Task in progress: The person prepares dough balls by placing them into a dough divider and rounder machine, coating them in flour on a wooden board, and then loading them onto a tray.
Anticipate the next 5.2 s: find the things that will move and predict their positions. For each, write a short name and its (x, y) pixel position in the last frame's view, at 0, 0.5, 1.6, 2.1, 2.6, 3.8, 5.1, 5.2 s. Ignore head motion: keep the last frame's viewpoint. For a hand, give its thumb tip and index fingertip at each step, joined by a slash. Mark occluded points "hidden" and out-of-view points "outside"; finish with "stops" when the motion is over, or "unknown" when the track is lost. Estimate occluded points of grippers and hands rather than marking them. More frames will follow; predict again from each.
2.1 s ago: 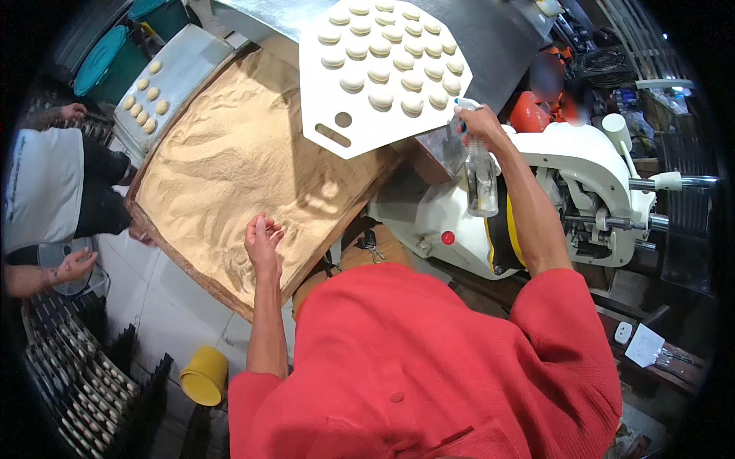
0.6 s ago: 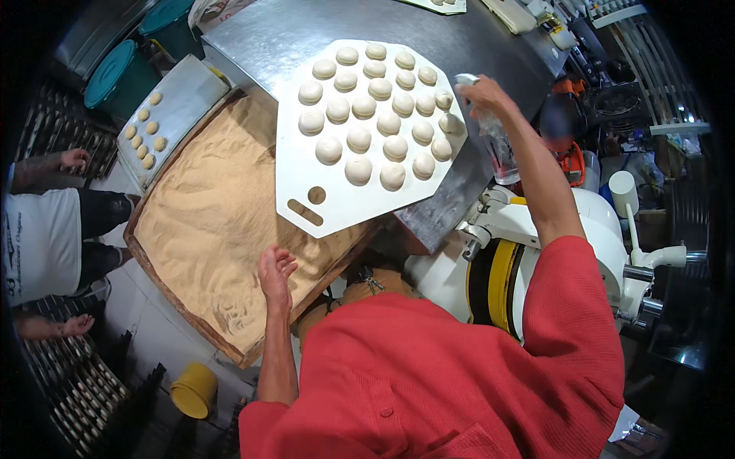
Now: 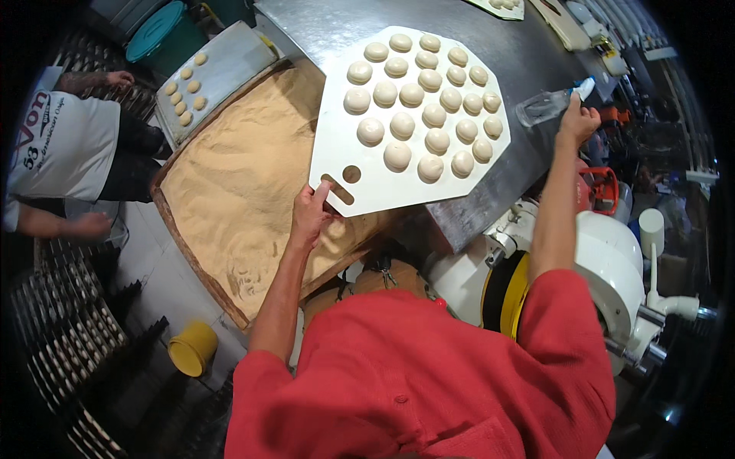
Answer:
white octagonal plastic dough plate: (408, 117) (403, 135) (258, 171) (249, 197) (376, 40) (439, 96) (376, 79) (375, 76)
left hand: (330, 181)/(337, 184) (349, 243)/(357, 245) (187, 249)/(190, 234) (180, 247)/(188, 246) (289, 228)/(288, 215) (354, 241)/(350, 233) (285, 276)/(283, 269) (284, 275)/(281, 269)
right hand: (573, 94)/(589, 109) (366, 261)/(356, 236) (535, 306)/(532, 278) (323, 117)/(337, 117) unknown

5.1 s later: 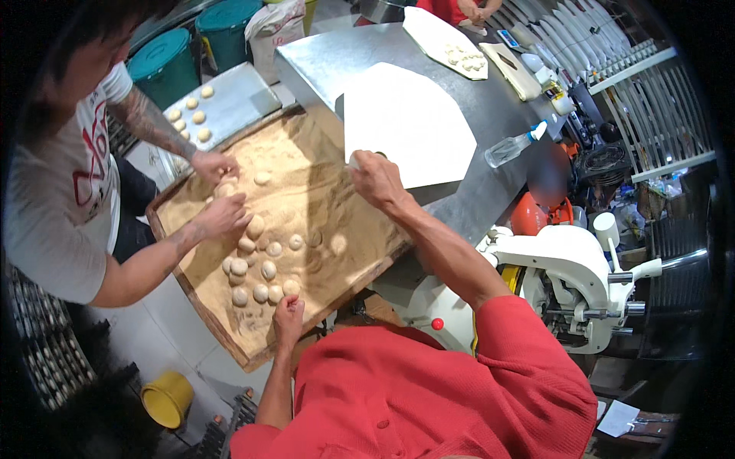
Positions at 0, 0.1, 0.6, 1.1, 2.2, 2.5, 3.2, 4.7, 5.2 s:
white octagonal plastic dough plate: (407, 124) (404, 123) (399, 120) (404, 100) (405, 109) stops
left hand: (301, 301)/(296, 297) (300, 300)/(295, 296) (304, 298)/(299, 296) (300, 303)/(294, 301) (311, 262)/(309, 247) (308, 256)/(305, 240) (302, 257)/(293, 243) (283, 283)/(273, 272) (265, 276)/(254, 269)
right hand: (352, 172)/(359, 163) (345, 165)/(352, 158) (401, 186)/(396, 159) (390, 127)/(399, 113) (325, 230)/(319, 216) (328, 231)/(321, 216) (323, 201)/(320, 192) (301, 261)/(286, 258) (293, 236)/(291, 224)

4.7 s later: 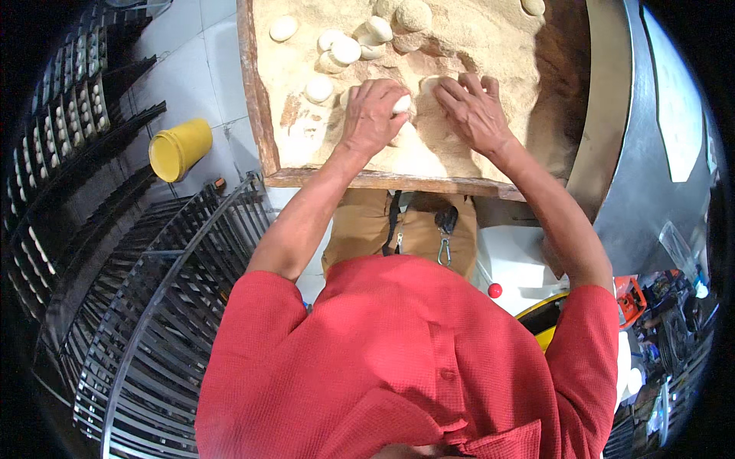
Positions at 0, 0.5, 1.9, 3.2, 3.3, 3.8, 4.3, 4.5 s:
left hand: (402, 110)/(403, 86) (385, 83)/(375, 62) (414, 82)/(412, 53) (417, 89)/(417, 73) (407, 94)/(410, 81) (351, 126)/(349, 101) (338, 105)/(345, 83) (337, 111)/(331, 82)
right hand: (453, 104)/(436, 84) (472, 68)/(483, 51) (478, 70)/(489, 49) (509, 96)/(520, 89) (500, 114)/(514, 109) (449, 129)/(444, 105) (370, 113)/(373, 94) (383, 103)/(381, 84)

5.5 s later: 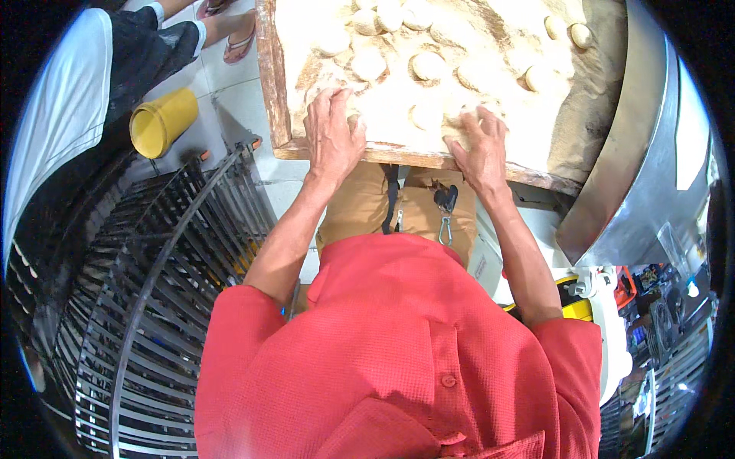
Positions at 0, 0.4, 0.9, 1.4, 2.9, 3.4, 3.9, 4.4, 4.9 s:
round dough ball: hidden hidden hidden hidden hidden hidden (391, 10) (338, 45) (392, 84)
round dough ball: hidden hidden hidden hidden hidden hidden hidden (399, 23) (428, 82)
left hand: (355, 119)/(346, 91) (364, 75)/(350, 52) outside (462, 93)/(467, 72) (385, 68)/(379, 52) (420, 87)/(411, 69) outside (349, 54)/(341, 29) (392, 102)/(398, 77)
right hand: (460, 137)/(467, 115) (437, 76)/(445, 56) outside (502, 87)/(506, 65) (470, 94)/(480, 83) (471, 108)/(479, 90) outside (399, 41)/(398, 7) (427, 101)/(437, 76)

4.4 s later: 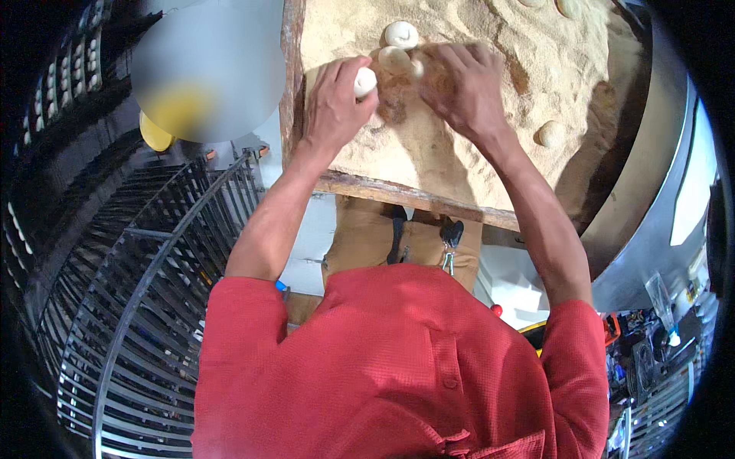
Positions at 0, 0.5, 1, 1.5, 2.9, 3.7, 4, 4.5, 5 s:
round dough ball: hidden hidden hidden hidden hidden (470, 52) (459, 73) (441, 104) (422, 100)
round dough ball: hidden hidden hidden hidden hidden (533, 128) (527, 138) (491, 86) (562, 7)
round dough ball: (551, 134) (551, 134) (551, 134) (551, 134) (551, 134) (551, 134) (551, 134) (551, 134) (520, 128)
round dough ball: (364, 81) (412, 128) (417, 145) (420, 132) (554, 13) hidden hidden hidden hidden
round dough ball: (430, 69) (446, 125) (470, 155) (462, 157) (585, 33) hidden hidden hidden hidden
left hand: (375, 92)/(370, 65) (410, 145)/(419, 122) (420, 154)/(429, 124) (421, 138)/(419, 114) (577, 31)/(566, 11) (466, 92)/(470, 57) (457, 92)/(456, 50) (441, 136)/(452, 120) (427, 111)/(425, 86)
right hand: (426, 87)/(432, 52) (444, 148)/(457, 126) (477, 176)/(480, 150) (471, 171)/(479, 152) (607, 43)/(606, 46) (539, 159)/(553, 145) (523, 153)/(542, 137) (494, 114)/(506, 87) (518, 126)/(528, 102)

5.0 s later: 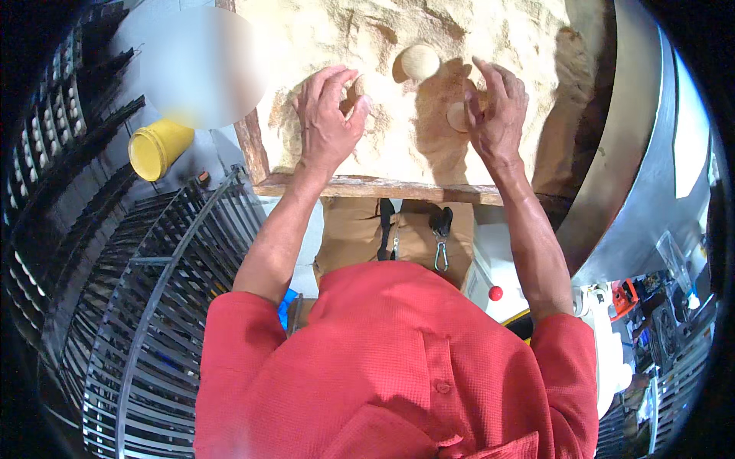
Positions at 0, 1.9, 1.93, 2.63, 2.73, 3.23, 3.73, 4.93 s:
round dough ball: (358, 90) outside outside stops
round dough ball: (480, 98) outside stops
left hand: (362, 100)/(354, 75) outside outside (404, 163)/(397, 137) (409, 142)/(439, 149) (495, 282)/(509, 228) (494, 327)/(498, 285) (523, 311)/(537, 288)
right hand: (466, 93)/(468, 64) (512, 7)/(535, 4) (516, 20)/(539, 16) (501, 152)/(529, 106) (572, 187)/(616, 113) (666, 372)/(686, 256) (449, 342)/(466, 326) (472, 373)/(484, 356)

